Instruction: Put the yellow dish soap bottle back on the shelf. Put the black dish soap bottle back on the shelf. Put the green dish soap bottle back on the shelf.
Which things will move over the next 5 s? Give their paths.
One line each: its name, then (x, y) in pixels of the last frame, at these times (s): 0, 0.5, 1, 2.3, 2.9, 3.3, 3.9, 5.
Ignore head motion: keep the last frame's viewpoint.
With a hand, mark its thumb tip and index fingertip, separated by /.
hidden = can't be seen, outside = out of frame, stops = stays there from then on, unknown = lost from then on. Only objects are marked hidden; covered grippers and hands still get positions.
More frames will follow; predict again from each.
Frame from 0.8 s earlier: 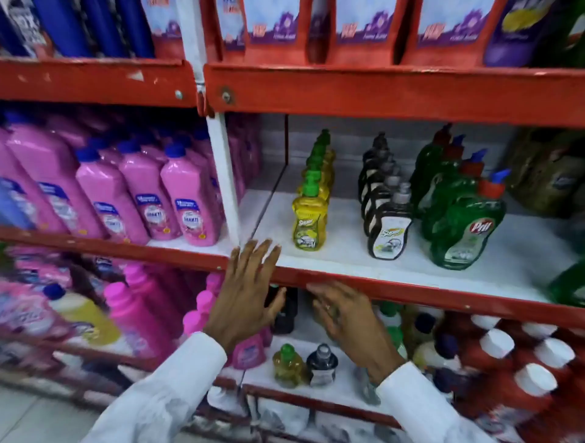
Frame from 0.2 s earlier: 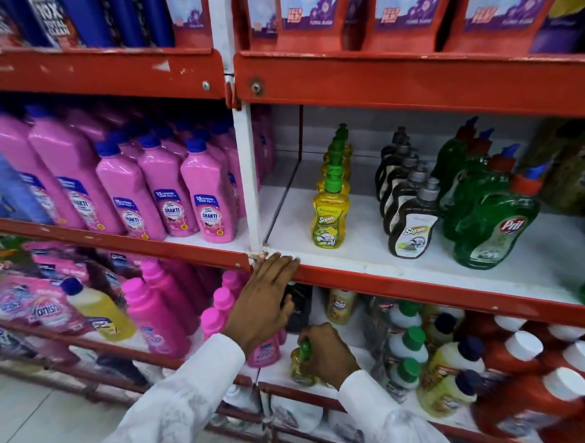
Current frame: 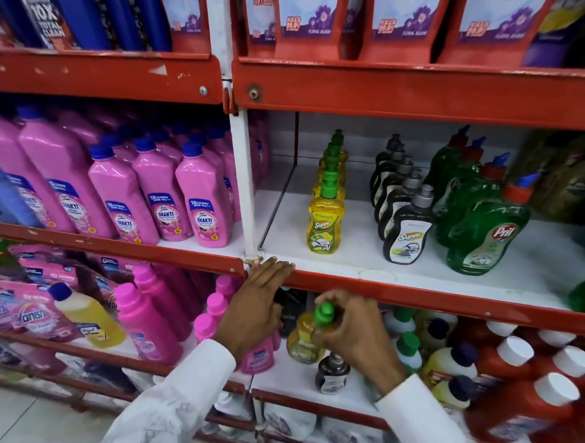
yellow dish soap bottle with green cap: (308, 337) (327, 235) (323, 240) stops
black dish soap bottle with grey cap: (332, 375) (332, 375) (332, 375) (451, 264) (412, 255) stops
green Pril dish soap bottle: (579, 297) (579, 297) (579, 297) (579, 297) (579, 297) (579, 297) outside (525, 255)
left hand: (273, 304)/(290, 264) (270, 306)/(292, 262) (296, 311)/(302, 268) (359, 319)/(366, 280) (373, 321)/(374, 281) (413, 328)/(404, 288) (419, 326)/(406, 285) (495, 285)/(473, 260)
right hand: (315, 338)/(314, 306) (324, 223)/(327, 191) (330, 227)/(338, 195) (458, 252)/(472, 218) (414, 234)/(425, 207) (559, 285)/outside (542, 262)/outside (515, 290)/(518, 271)

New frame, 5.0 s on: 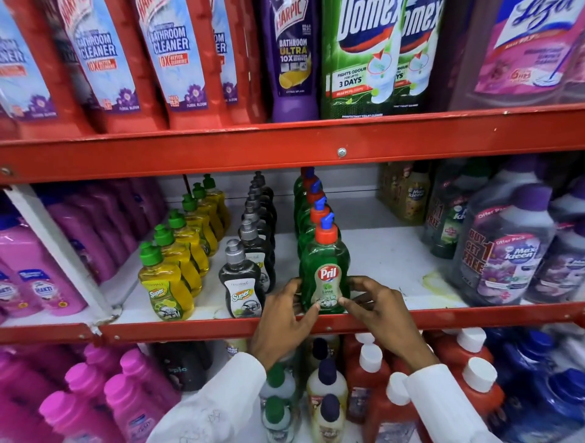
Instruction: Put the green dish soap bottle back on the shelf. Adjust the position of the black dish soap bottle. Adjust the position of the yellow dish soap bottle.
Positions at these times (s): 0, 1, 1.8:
left hand: (319, 301)/(307, 280) (236, 309)/(238, 286) (142, 309)/(135, 285)
right hand: (339, 302)/(341, 283) (253, 303)/(254, 281) (177, 310)/(183, 281)

